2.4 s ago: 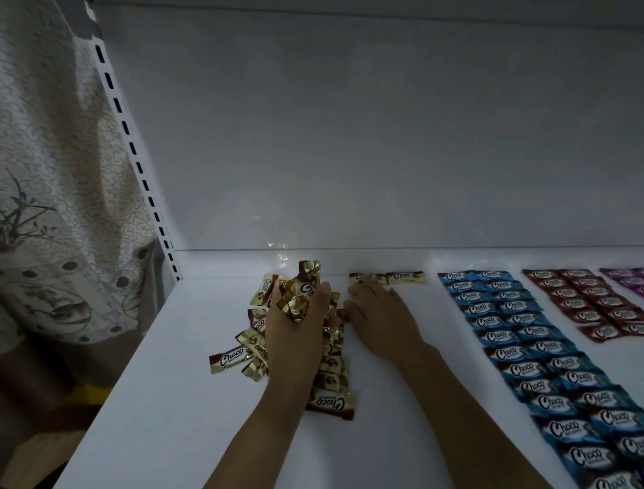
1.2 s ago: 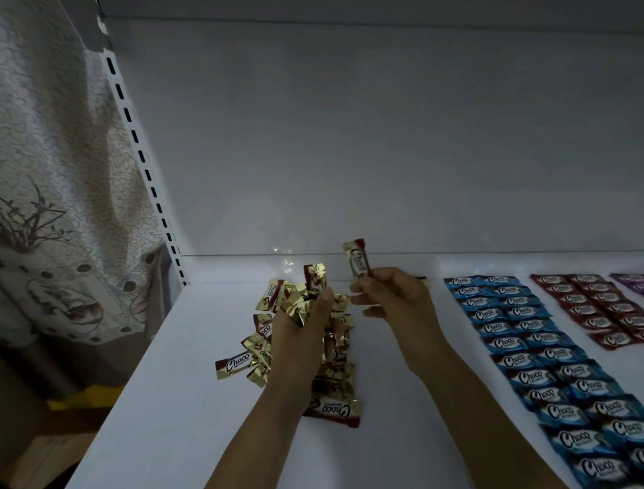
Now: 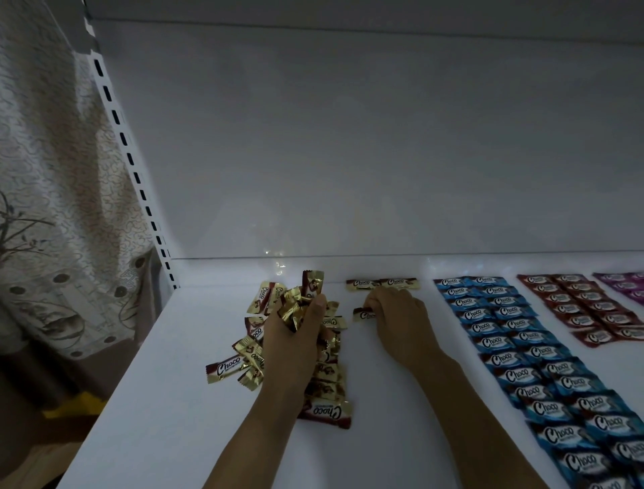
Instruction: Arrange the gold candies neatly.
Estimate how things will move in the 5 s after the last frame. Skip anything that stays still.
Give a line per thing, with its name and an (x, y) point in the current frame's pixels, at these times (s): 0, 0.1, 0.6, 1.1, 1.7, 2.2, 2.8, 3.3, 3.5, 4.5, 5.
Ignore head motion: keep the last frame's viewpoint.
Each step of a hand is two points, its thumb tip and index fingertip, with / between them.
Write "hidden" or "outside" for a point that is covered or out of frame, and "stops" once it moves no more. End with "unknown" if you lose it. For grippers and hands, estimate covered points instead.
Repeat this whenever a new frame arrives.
bunch of gold candies: (300, 301) (299, 302) (300, 302) (307, 304) (307, 310) (304, 314) (292, 313) (299, 312) (299, 311) (297, 305) (291, 307)
gold Choco candy: (368, 314) (368, 315) (364, 297) (365, 293) hidden hidden hidden (367, 295) stops
gold Choco candy: hidden hidden hidden hidden (348, 286) (349, 289) (339, 293) (404, 291) (404, 292) hidden hidden
left hand: (319, 293)/(324, 315) (319, 295)/(325, 317) (319, 293)/(328, 315) (328, 299)/(326, 316) (331, 301)/(334, 320) (331, 300)/(335, 319) (317, 300)/(323, 318) (324, 302)/(331, 317) (324, 303)/(331, 316) (329, 296)/(335, 305) (317, 289)/(331, 299)
right hand: (376, 298)/(369, 305) (375, 297)/(365, 297) (366, 315)/(351, 300) (373, 323)/(356, 303) (355, 282)/(350, 292) (352, 287)/(351, 270) (349, 299)/(343, 271) (393, 289)/(397, 276) (401, 287)/(403, 275) (377, 275)/(371, 282) (364, 285)/(360, 287)

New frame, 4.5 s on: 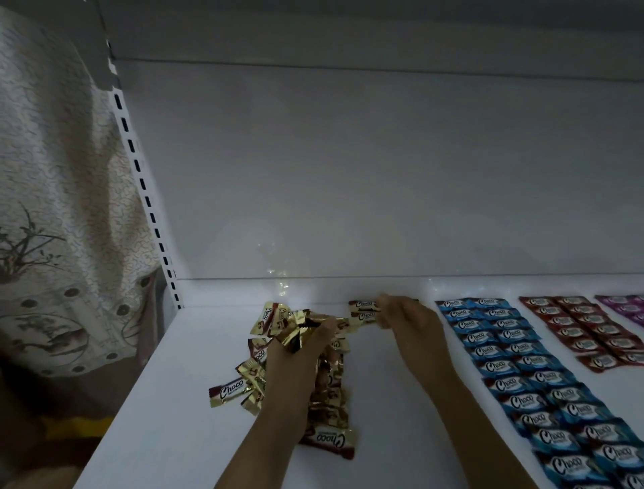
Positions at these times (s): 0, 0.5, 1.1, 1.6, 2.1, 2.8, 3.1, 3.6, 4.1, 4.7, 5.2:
bunch of gold candies: (301, 329) (294, 330) (294, 332) (290, 328) (294, 333) (315, 334) (312, 334) (317, 324) (303, 334) (300, 336) (306, 336)
gold Choco candy: hidden (357, 309) (348, 318) (381, 337) (367, 333) hidden hidden hidden hidden hidden (375, 334)
gold Choco candy: hidden hidden hidden hidden hidden (354, 306) (368, 311) (361, 322) (369, 321) (356, 335) (411, 297)
left hand: (332, 319)/(339, 328) (320, 312)/(335, 322) (331, 318)/(339, 330) (318, 326)/(321, 310) (314, 309)/(319, 308) (350, 340)/(354, 308) (329, 320)/(338, 306) (335, 313)/(343, 295) (331, 326)/(344, 329) (340, 329)/(344, 342) (332, 335)/(342, 323)
right hand: (380, 298)/(373, 305) (367, 308)/(363, 311) (352, 321)/(354, 304) (389, 329)/(398, 312) (374, 330)/(366, 324) (350, 326)/(353, 316) (374, 319)/(368, 313) (380, 317)/(375, 310) (377, 321)/(378, 314) (353, 336)/(358, 314) (420, 299)/(429, 290)

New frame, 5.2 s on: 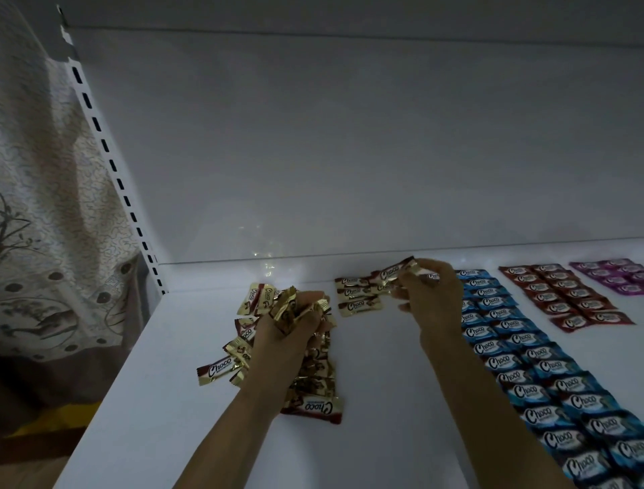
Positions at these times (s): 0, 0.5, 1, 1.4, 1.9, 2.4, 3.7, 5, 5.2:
bunch of gold candies: (291, 312) (291, 310) (288, 310) (288, 310) (286, 309) (288, 310) (269, 305) (273, 309) (280, 308)
gold Choco candy: (394, 270) (391, 296) (388, 297) (386, 298) hidden hidden (396, 299) stops
gold Choco candy: hidden hidden hidden hidden hidden (329, 302) (324, 303) (358, 317) (361, 314)
left hand: (317, 309)/(326, 297) (315, 308)/(320, 297) (312, 306)/(317, 298) (310, 307)/(314, 296) (309, 307)/(314, 293) (322, 305)/(331, 307) (296, 301)/(307, 298) (288, 290)/(304, 305) (295, 307)/(305, 312)
right hand: (403, 271)/(412, 262) (398, 284)/(407, 277) (364, 314)/(356, 302) (383, 298)/(379, 280) (368, 306)/(363, 293) (343, 289)/(340, 292) (334, 303)/(329, 286) (349, 319)/(346, 312) (354, 311)/(351, 307)

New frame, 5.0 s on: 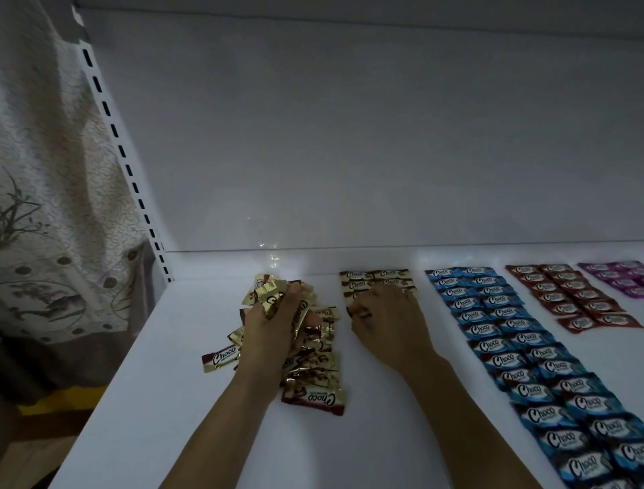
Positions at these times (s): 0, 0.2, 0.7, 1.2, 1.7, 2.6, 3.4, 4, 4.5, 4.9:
bunch of gold candies: (279, 299) (286, 299) (285, 296) (291, 318) (285, 301) (263, 297) (275, 296) (288, 293) (293, 294) (300, 290)
gold Choco candy: hidden hidden (328, 293) (320, 289) (343, 286) (316, 282) (392, 275) (399, 304) (383, 309) (393, 306)
left hand: (294, 282)/(309, 297) (300, 298)/(311, 304) (304, 283)/(323, 300) (311, 299)/(319, 296) (313, 292)/(321, 297) (300, 283)/(296, 306) (295, 278)/(313, 298) (300, 286)/(308, 301) (304, 299)/(316, 297) (306, 301)/(317, 310)
right hand: (354, 312)/(350, 306) (359, 305)/(356, 301) (348, 277)/(347, 294) (327, 294)/(316, 289) (329, 301)/(333, 277) (339, 283)/(349, 276) (401, 272)/(408, 268) (409, 293)/(414, 286) (368, 311)/(363, 303) (405, 296)/(390, 290)

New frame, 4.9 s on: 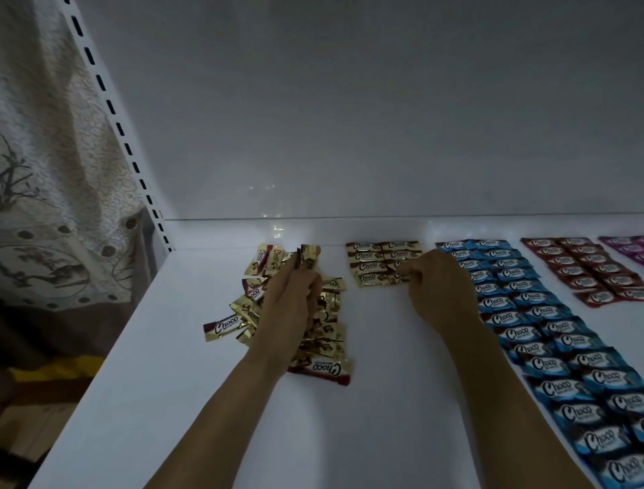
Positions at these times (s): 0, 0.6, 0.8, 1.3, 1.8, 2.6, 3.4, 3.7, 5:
bunch of gold candies: (305, 258) (307, 272) (301, 263) hidden hidden hidden hidden hidden hidden
gold Choco candy: hidden (329, 270) (341, 257) (331, 261) (387, 240) (366, 300) hidden hidden (384, 292)
gold Choco candy: hidden hidden hidden (286, 255) (299, 261) (298, 265) (330, 270) (341, 266) (420, 288)
left hand: (310, 270)/(322, 279) (340, 269)/(345, 279) (318, 260)/(331, 267) (299, 259)/(315, 262) (309, 260)/(325, 260) (313, 258)/(315, 258) (345, 275)/(354, 272) (335, 270)/(344, 252) (394, 327)/(364, 317)
right hand: (415, 267)/(399, 262) (350, 257)/(351, 268) (363, 250)/(359, 261) (349, 264)/(351, 253) (385, 234)/(376, 228) (371, 314)/(366, 310) (345, 293)/(344, 290) (360, 286)/(361, 265) (427, 286)/(422, 278)

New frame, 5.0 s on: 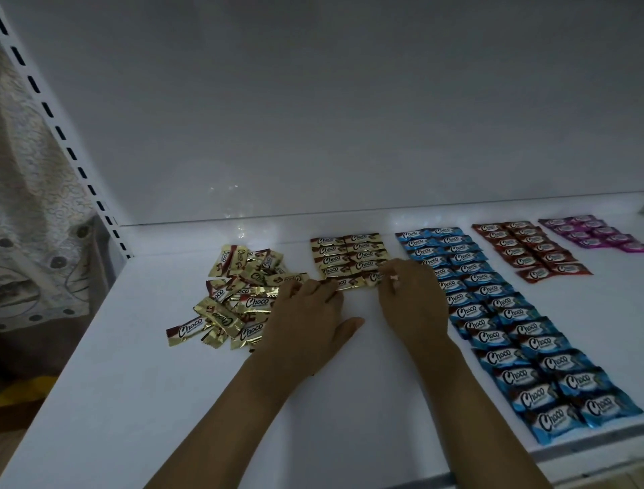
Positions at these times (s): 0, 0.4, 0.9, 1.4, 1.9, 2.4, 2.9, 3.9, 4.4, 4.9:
bunch of gold candies: hidden hidden (286, 338) (275, 326) (268, 316) (222, 291) (218, 288) (268, 281) (275, 283) (275, 288)
gold Choco candy: hidden hidden hidden hidden hidden (259, 302) (281, 300) (319, 319) (340, 301) (337, 300)
left hand: (356, 316)/(330, 309) (356, 315)/(336, 306) (309, 376)/(288, 272) (297, 331)/(292, 291) (282, 320)/(287, 299) (241, 283)/(238, 266) (239, 282)/(234, 261) (285, 270)/(284, 266) (290, 273)/(289, 268) (299, 275)/(289, 272)
right hand: (386, 274)/(382, 267) (377, 279)/(367, 276) (308, 300)/(299, 287) (298, 302)/(283, 304) (297, 306)/(287, 286) (263, 332)/(262, 319) (294, 293)/(289, 294) (317, 312)/(320, 307) (343, 291)/(346, 285) (345, 262)/(341, 268)

